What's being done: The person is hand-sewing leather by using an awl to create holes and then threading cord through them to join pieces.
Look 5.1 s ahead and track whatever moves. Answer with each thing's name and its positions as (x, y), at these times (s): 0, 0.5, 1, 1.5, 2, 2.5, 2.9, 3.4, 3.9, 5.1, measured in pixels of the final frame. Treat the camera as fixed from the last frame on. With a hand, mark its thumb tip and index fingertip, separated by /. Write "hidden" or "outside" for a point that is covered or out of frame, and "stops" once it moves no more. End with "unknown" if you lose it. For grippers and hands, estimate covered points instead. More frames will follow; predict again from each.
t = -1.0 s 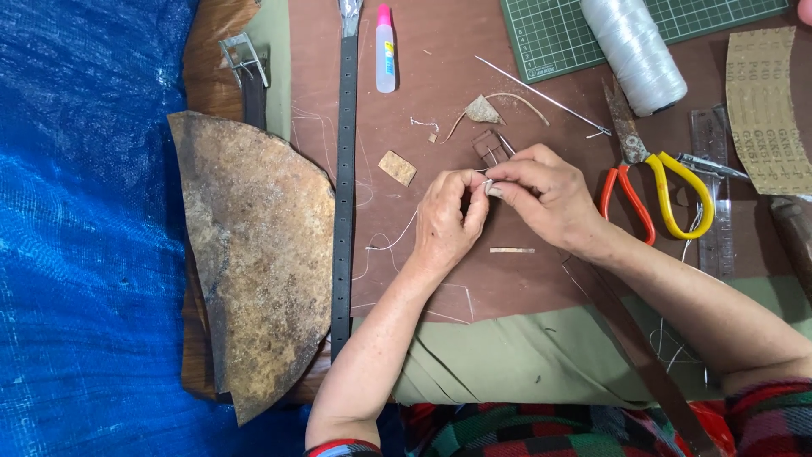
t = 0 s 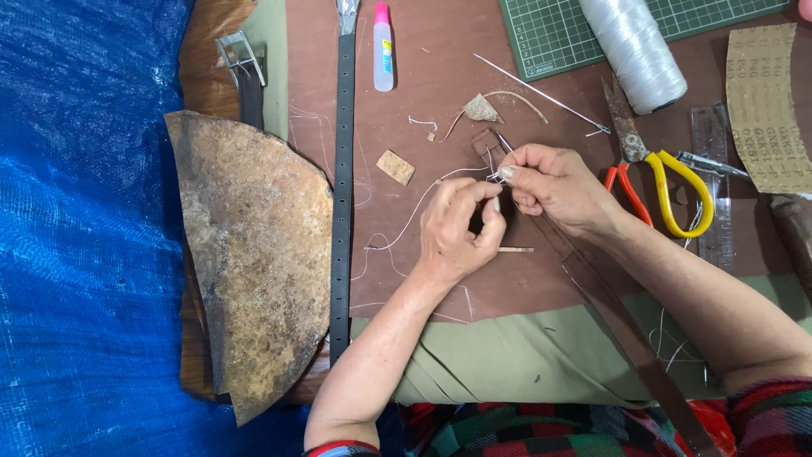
left hand: (490, 201)/(497, 190) (491, 187)/(490, 174) (488, 184)/(483, 166) (486, 183)/(488, 174) (465, 178)/(476, 162) (488, 189)/(488, 170) (485, 185)/(489, 177) (484, 185)/(490, 180) (482, 182)/(481, 173) (491, 189)/(492, 171)

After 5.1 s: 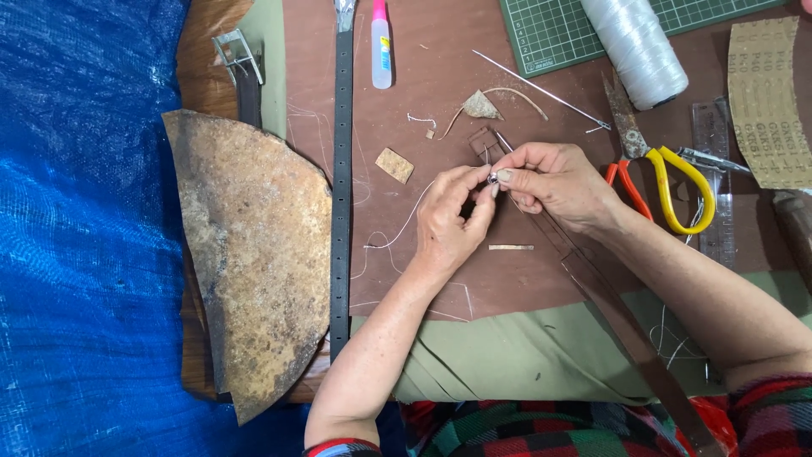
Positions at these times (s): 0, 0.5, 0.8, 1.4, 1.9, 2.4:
white sewing cord: (491, 179) (485, 179) (479, 180) (483, 178) (479, 170) (478, 166)
left hand: (489, 186)/(490, 167) (471, 181)/(479, 171) (468, 178)/(480, 171) (468, 175)/(476, 168) (463, 171)/(470, 166) (454, 173)/(457, 164)

